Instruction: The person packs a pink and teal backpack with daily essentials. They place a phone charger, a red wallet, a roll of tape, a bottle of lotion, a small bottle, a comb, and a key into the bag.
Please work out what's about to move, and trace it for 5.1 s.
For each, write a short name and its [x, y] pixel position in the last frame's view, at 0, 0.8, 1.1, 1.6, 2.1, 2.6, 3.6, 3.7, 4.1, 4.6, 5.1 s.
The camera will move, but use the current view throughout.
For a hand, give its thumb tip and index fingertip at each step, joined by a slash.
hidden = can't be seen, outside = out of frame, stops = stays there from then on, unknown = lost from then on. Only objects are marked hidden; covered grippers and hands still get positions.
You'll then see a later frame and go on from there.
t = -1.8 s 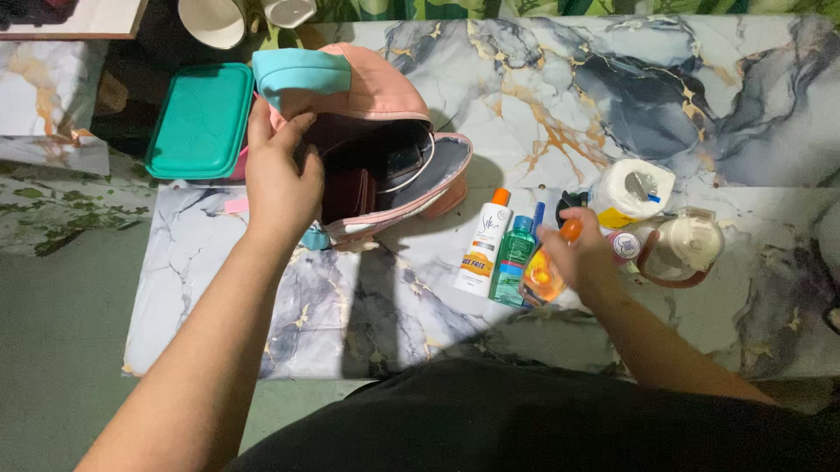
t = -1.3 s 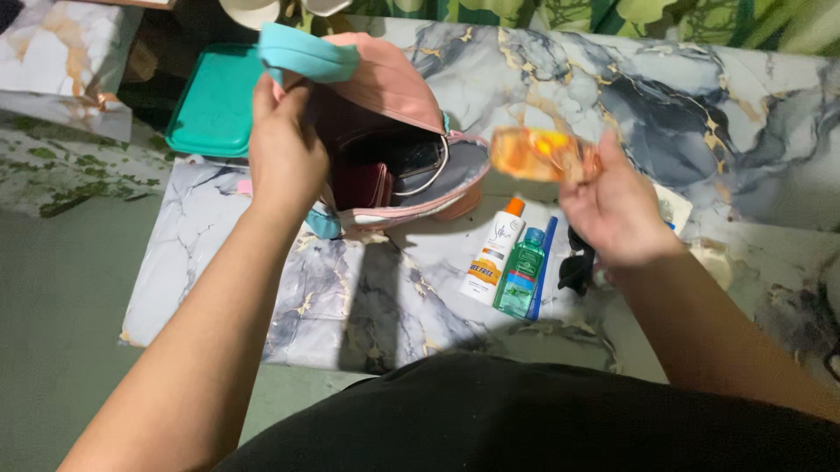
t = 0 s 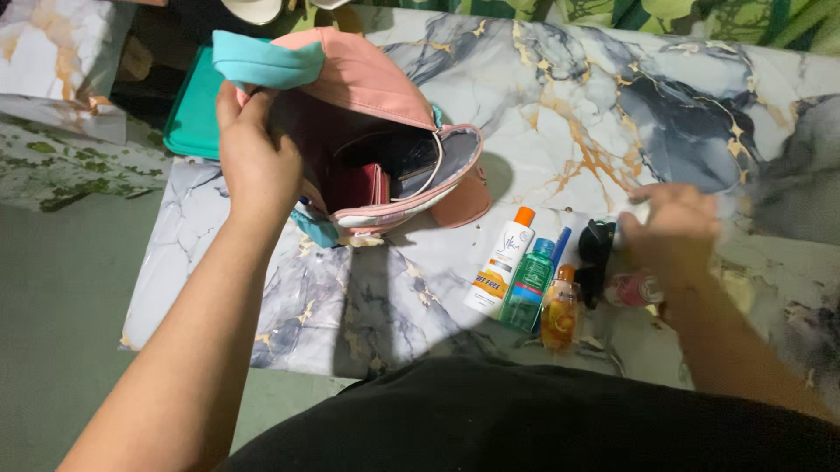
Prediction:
pink and teal backpack: [354, 142] [362, 139] [352, 137] [338, 127] [357, 144] [348, 165] [360, 157] [364, 159] [353, 185] [362, 190] [371, 191]
white wrapped tissue roll: [639, 216] [573, 110] [346, 132] [328, 109] [333, 128] [339, 150] [354, 211] stops
left hand: [275, 137]/[274, 85] [292, 147]/[293, 89] [304, 139]/[293, 82] [315, 115]/[321, 97] [381, 184]/[369, 155] [361, 185]/[377, 176] [316, 60]/[355, 59] [340, 83]/[377, 90] [347, 142]/[361, 114] [309, 86]/[321, 68] [317, 111]/[320, 73]
right hand: [627, 223]/[643, 203] [582, 119]/[621, 62] [398, 150]/[387, 67] [378, 138]/[366, 84] [375, 137]/[374, 48] [397, 201]/[354, 156] [490, 162]/[459, 143] [496, 166]/[465, 146] [440, 228]/[433, 192] [469, 302]/[451, 293] [483, 282]/[471, 269]

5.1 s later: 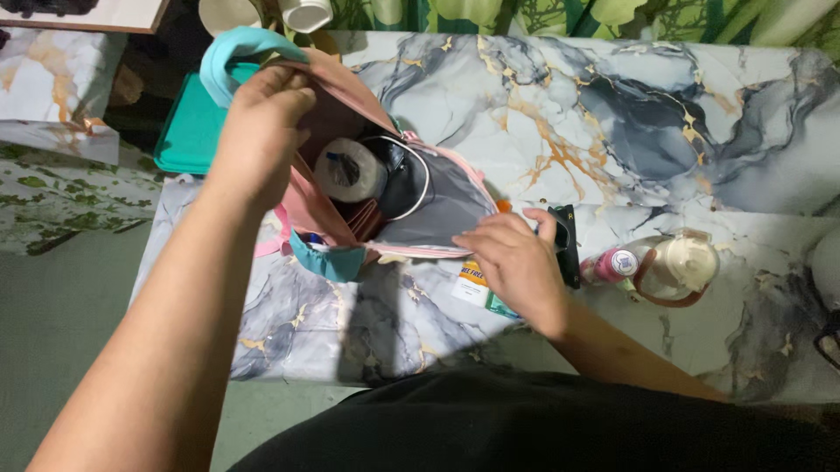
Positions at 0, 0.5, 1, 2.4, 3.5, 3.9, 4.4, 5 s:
white lotion bottle with orange cap: [478, 269] [478, 269] [484, 252] [548, 203] [548, 171] [537, 182] [505, 208] [539, 199]
orange promo sticker: [472, 274] [472, 274] [475, 271] hidden [528, 208] [529, 201] [496, 225] [517, 245]
left hand: [307, 100]/[308, 68] [313, 153]/[314, 136] [309, 155]/[313, 149] [534, 233]/[510, 176] [537, 235]/[524, 165] [503, 191]/[555, 205] [477, 192]/[522, 227] [553, 238]/[506, 228]
right hand: [470, 253]/[458, 242] [547, 231]/[547, 208] [492, 243]/[504, 214] [601, 154]/[577, 160] [570, 188]/[534, 178] [579, 159]/[591, 129] [527, 197]/[535, 148] [598, 114]/[564, 130]

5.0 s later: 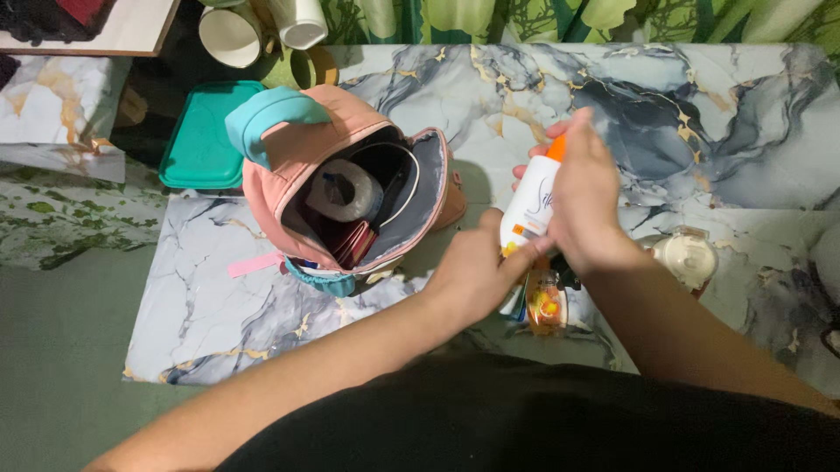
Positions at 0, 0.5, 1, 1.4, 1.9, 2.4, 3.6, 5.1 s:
white lotion bottle with orange cap: [532, 203] [533, 241] [492, 180] [521, 229] [523, 193] [511, 196] [491, 154] [474, 175]
orange promo sticker: [512, 249] [503, 262] [484, 207] [518, 245] [504, 219] hidden [515, 187] [496, 216]
left hand: [545, 243]/[500, 233] [503, 216]/[535, 269] [463, 176]/[501, 186] [502, 212]/[529, 232] [475, 208]/[517, 224] [512, 186]/[502, 168] [499, 130]/[496, 124] [488, 177]/[452, 145]
right hand: [588, 118]/[554, 134] [564, 125]/[579, 147] [481, 222]/[503, 173] [545, 153]/[528, 158] [527, 161]/[523, 172] [529, 216]/[516, 210] [536, 178]/[514, 169] [506, 221]/[498, 213]

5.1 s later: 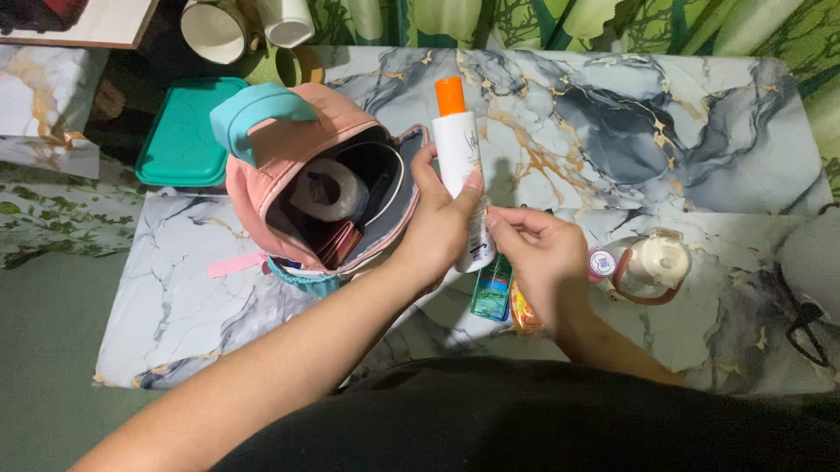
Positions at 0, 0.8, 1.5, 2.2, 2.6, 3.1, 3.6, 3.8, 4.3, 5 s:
white lotion bottle with orange cap: [462, 177] [458, 161] [467, 170] [454, 162] [469, 164] [470, 189] [501, 200] [538, 172] [541, 185] [553, 164]
orange promo sticker: [483, 216] [483, 210] [484, 194] [463, 206] [473, 216] [473, 231] [485, 227] [495, 205] [517, 215] [511, 187]
left hand: [475, 179]/[441, 148] [473, 163]/[435, 125] [439, 149]/[477, 149] [406, 136]/[479, 160] [423, 137]/[485, 145] [434, 161]/[479, 185] [472, 164]/[450, 161] [516, 215]/[477, 213] [514, 213]/[508, 210] [501, 187]/[488, 171]
right hand: [493, 222]/[485, 214] [524, 197]/[512, 202] [476, 236]/[501, 194] [469, 229]/[505, 179] [494, 205]/[506, 181] [489, 232]/[492, 219] [529, 168]/[475, 173] [556, 155]/[511, 164] [570, 161]/[527, 166] [614, 133]/[536, 134]

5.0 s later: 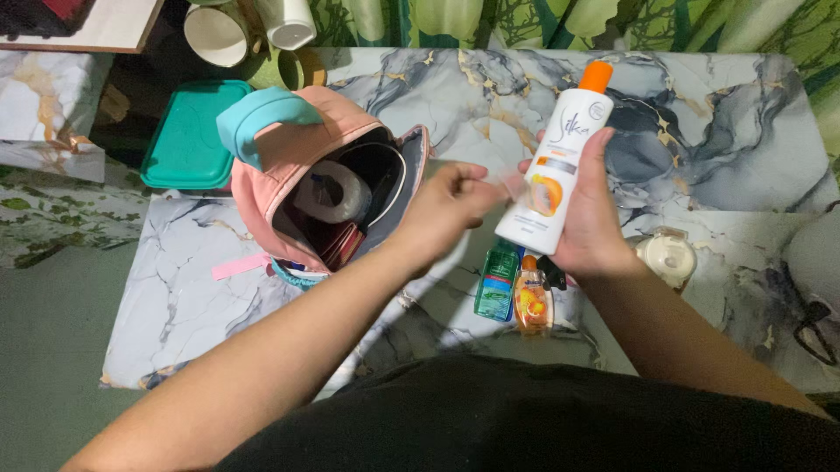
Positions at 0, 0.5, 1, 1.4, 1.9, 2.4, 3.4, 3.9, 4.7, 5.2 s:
white lotion bottle with orange cap: [555, 164] [545, 163] [547, 159] [549, 159] [548, 179] [586, 209] [457, 219] [429, 130] [388, 152] [385, 152]
orange promo sticker: [513, 187] [496, 215] [501, 205] [493, 207] [501, 206] [458, 208] hidden hidden hidden [506, 134]
left hand: [503, 187]/[490, 171] [527, 220]/[502, 195] [515, 216]/[503, 196] [515, 212]/[504, 195] [490, 203]/[497, 199] [446, 205]/[448, 204] [488, 248]/[476, 240] [445, 189]/[439, 163] [391, 177]/[373, 144] [381, 174]/[377, 145]
right hand: [617, 133]/[539, 134] [583, 156]/[533, 149] [583, 152]/[534, 145] [585, 152]/[536, 144] [601, 153]/[537, 161] [604, 174]/[565, 199] [468, 220]/[461, 223] [432, 233]/[424, 218] [473, 234]/[470, 227] [541, 144]/[582, 122]

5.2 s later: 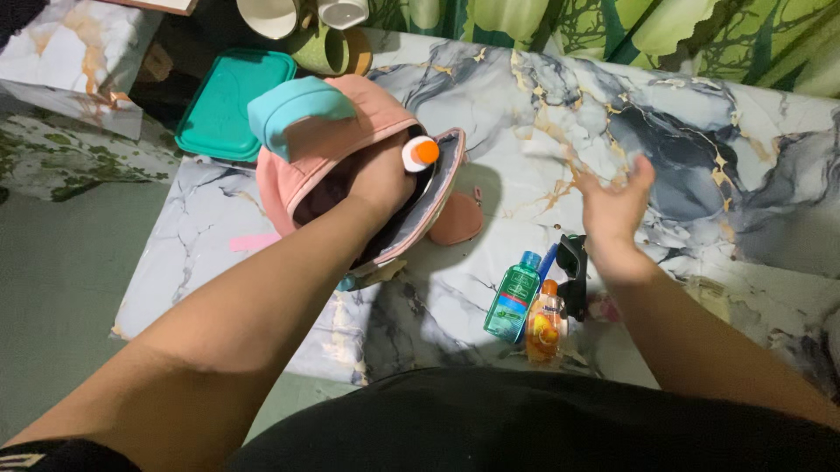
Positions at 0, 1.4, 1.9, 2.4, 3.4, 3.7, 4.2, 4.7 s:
pink and teal backpack: [361, 177] [359, 177] [371, 161] [385, 145] [349, 170] [357, 182] [364, 192] [395, 194]
white wrapped tissue roll: hidden [356, 195] [374, 181] [376, 174] [370, 194] stops
white lotion bottle with orange cap: [417, 156] [402, 203] [409, 171] [434, 168] stops
orange promo sticker: [545, 149] [529, 131] stops
left hand: [409, 174]/[409, 143] [371, 163]/[359, 148] [398, 157]/[386, 149] [414, 120]/[412, 122] [385, 85]/[387, 122] [423, 160]/[417, 162] [349, 132]/[379, 129] [388, 166]/[408, 146]
right hand: [582, 167]/[630, 149] [424, 203]/[409, 194] [437, 183]/[422, 174] [463, 184]/[460, 167] [443, 169]/[451, 127] [463, 182]/[459, 129] [509, 155]/[507, 141] [553, 327]/[572, 311]

